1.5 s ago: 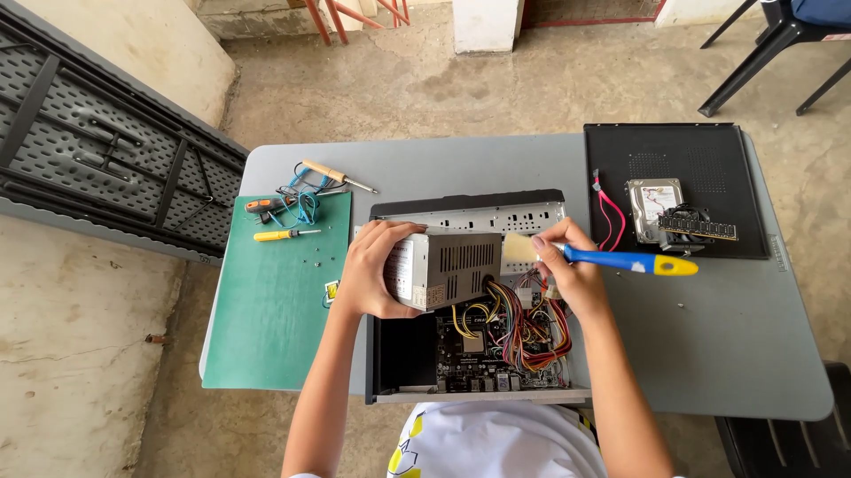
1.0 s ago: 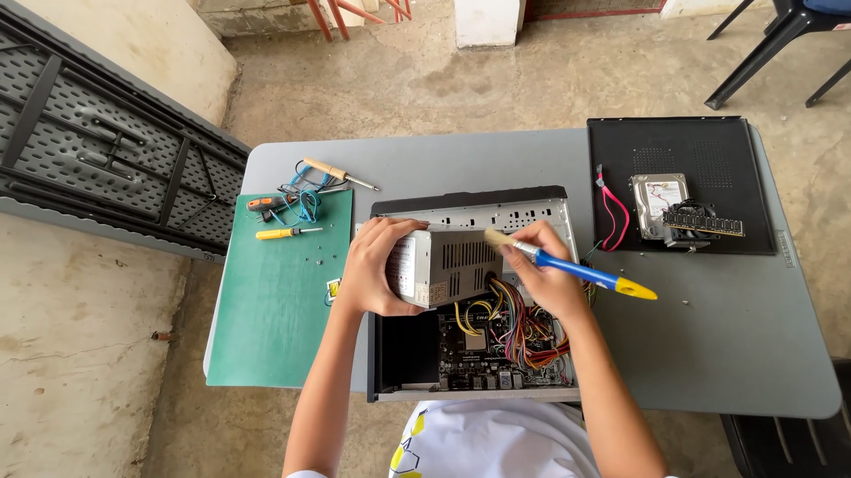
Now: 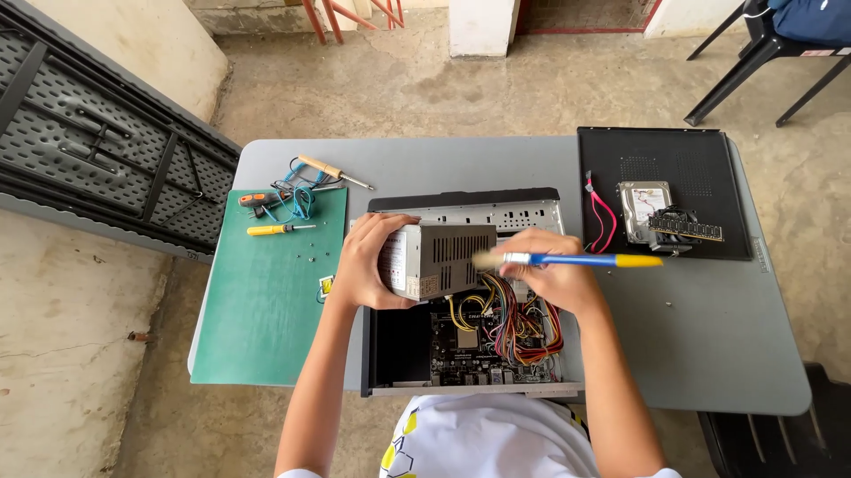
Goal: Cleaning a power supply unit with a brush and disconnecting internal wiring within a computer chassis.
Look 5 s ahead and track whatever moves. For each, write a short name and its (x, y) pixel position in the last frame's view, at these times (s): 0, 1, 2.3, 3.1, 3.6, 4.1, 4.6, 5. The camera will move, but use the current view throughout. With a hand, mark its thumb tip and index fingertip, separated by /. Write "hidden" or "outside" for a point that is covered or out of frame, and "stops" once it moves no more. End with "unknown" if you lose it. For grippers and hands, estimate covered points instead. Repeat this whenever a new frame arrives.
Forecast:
blue and yellow paintbrush: (565, 260) (557, 266) (540, 274) (551, 271) (563, 255) (546, 264) (525, 270) (535, 267)
left hand: (423, 300)/(414, 224) (436, 296)/(432, 218) (429, 290)/(422, 210) (443, 293)/(443, 215) (446, 297)/(446, 220) (442, 295)/(440, 217) (429, 289)/(422, 211) (431, 286)/(422, 209)
right hand: (493, 266)/(492, 259) (488, 275)/(485, 264) (475, 297)/(473, 287) (488, 254)/(480, 246) (498, 246)/(499, 242) (481, 259)/(481, 266) (474, 288)/(480, 294) (475, 283)/(484, 288)

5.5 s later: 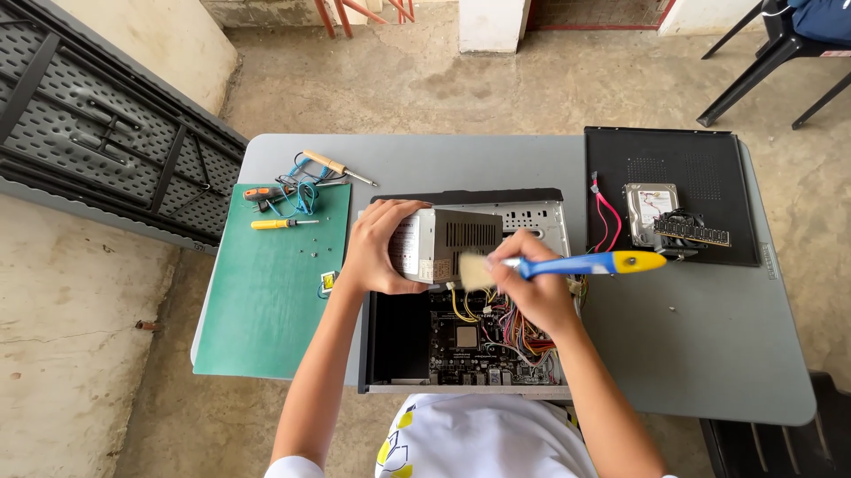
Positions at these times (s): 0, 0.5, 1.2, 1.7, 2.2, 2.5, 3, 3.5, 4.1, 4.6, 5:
blue and yellow paintbrush: (561, 267) (568, 260) (537, 240) (555, 242) (554, 244) (577, 245) (563, 245) (581, 237) (566, 254) (549, 243) (561, 228)
right hand: (492, 263)/(497, 267) (498, 245)/(502, 247) (477, 255)/(481, 259) (491, 232)/(493, 223) (491, 242)/(487, 230) (513, 239)/(512, 230) (510, 261)/(508, 249) (524, 252)/(528, 244) (504, 253)/(511, 249) (499, 270)/(501, 265) (512, 251)/(514, 248)

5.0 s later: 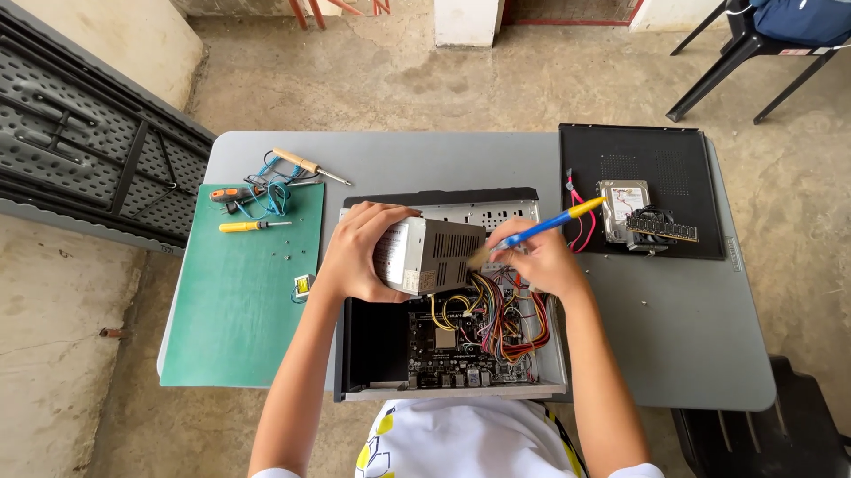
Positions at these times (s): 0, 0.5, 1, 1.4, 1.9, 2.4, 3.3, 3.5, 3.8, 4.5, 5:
blue and yellow paintbrush: (536, 230) (561, 235) (547, 250) (547, 260) (543, 247) (552, 242) (568, 243) (537, 256) (557, 248) (549, 262) (533, 265)
right hand: (488, 253)/(490, 250) (504, 233)/(506, 226) (493, 260)/(486, 251) (489, 263)/(482, 258) (494, 266)/(494, 257) (499, 254)/(501, 248) (505, 253)/(502, 248) (478, 256)/(477, 250) (497, 242)/(494, 232) (488, 263)/(483, 255) (473, 268)/(468, 263)

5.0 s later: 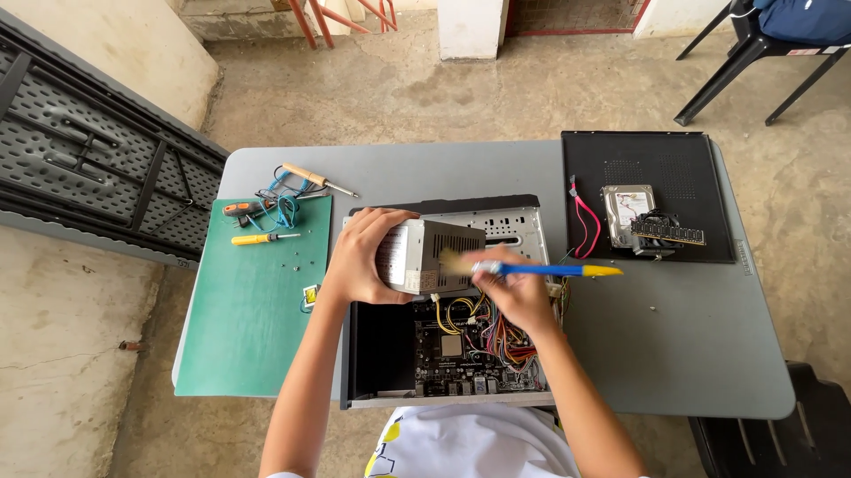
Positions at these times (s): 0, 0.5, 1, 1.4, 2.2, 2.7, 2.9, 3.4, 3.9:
blue and yellow paintbrush: (531, 270) (525, 275) (534, 275) (545, 261) (533, 289) (534, 275) (534, 261) (538, 274) (540, 252)
right hand: (472, 274)/(467, 269) (470, 294)/(461, 286) (478, 290)/(472, 284) (494, 284)/(499, 273) (484, 292)/(482, 285) (491, 292)/(486, 286) (485, 269)/(479, 257) (491, 293)/(482, 285) (491, 254)/(487, 239)

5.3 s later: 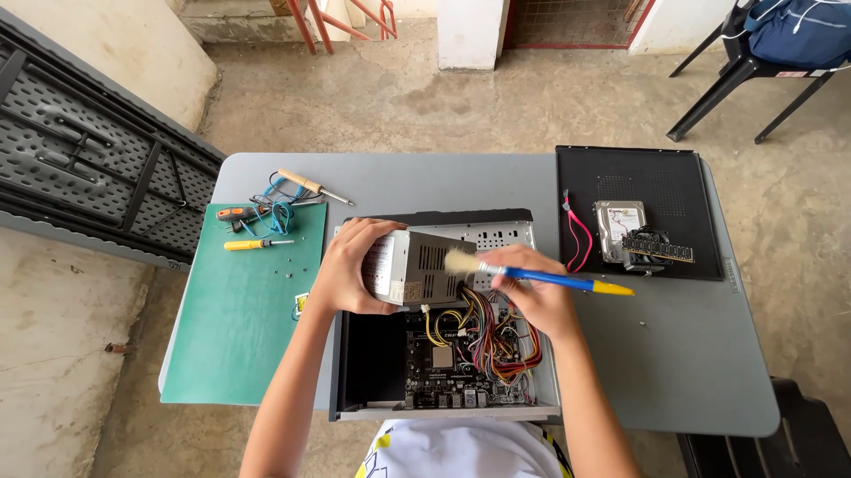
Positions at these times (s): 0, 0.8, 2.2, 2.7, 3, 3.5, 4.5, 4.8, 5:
blue and yellow paintbrush: (537, 276) (521, 291) (519, 280) (517, 295) (536, 289) (515, 307) (534, 267) (533, 284) (535, 283)
yellow and black power cable: (445, 323) (442, 323) (443, 329) (443, 329) (441, 327) (436, 337) (439, 323) stops
right hand: (490, 279)/(482, 265) (474, 304)/(464, 295) (470, 274)/(464, 261) (465, 282)/(457, 266) (476, 293)/(470, 285) (462, 327)/(462, 321) (479, 262)/(483, 251) (482, 299)/(483, 293) (480, 290)/(481, 285)

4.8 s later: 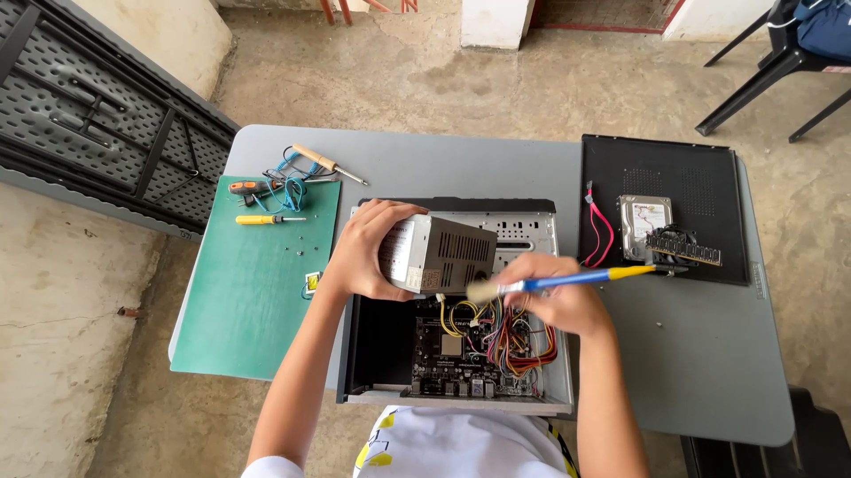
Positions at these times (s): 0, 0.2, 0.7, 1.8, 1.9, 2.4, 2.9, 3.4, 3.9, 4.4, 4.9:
gray metal power supply unit: (437, 255) (448, 255) (471, 264) (419, 223) (419, 223) (407, 227) (416, 221) (416, 224) stops
blue and yellow paintbrush: (560, 280) (559, 278) (570, 272) (543, 282) (523, 276) (513, 268) (526, 270) (533, 271) (523, 281) (571, 324) (584, 387)
yellow and black power cable: (459, 313) (462, 313) (470, 325) (431, 299) (428, 299) (422, 298) (422, 298) (422, 298) (427, 298) (434, 306) (437, 299)
left hand: (420, 297)/(425, 214) (429, 297)/(436, 214) (459, 306)/(479, 224) (425, 267)/(466, 200) (427, 268)/(466, 202) (421, 269)/(456, 207) (432, 257)/(464, 192) (420, 273)/(460, 190) (422, 292)/(413, 293) (419, 346)/(425, 350) (433, 304)/(444, 331)
right hand: (504, 292)/(505, 286) (500, 282)/(502, 276) (523, 293)/(525, 281) (493, 282)/(493, 273) (477, 283)/(476, 274) (480, 268)/(480, 262) (491, 272)/(490, 267) (484, 273)/(485, 265) (483, 279)/(483, 275) (525, 304)/(527, 297) (537, 361)/(536, 359)

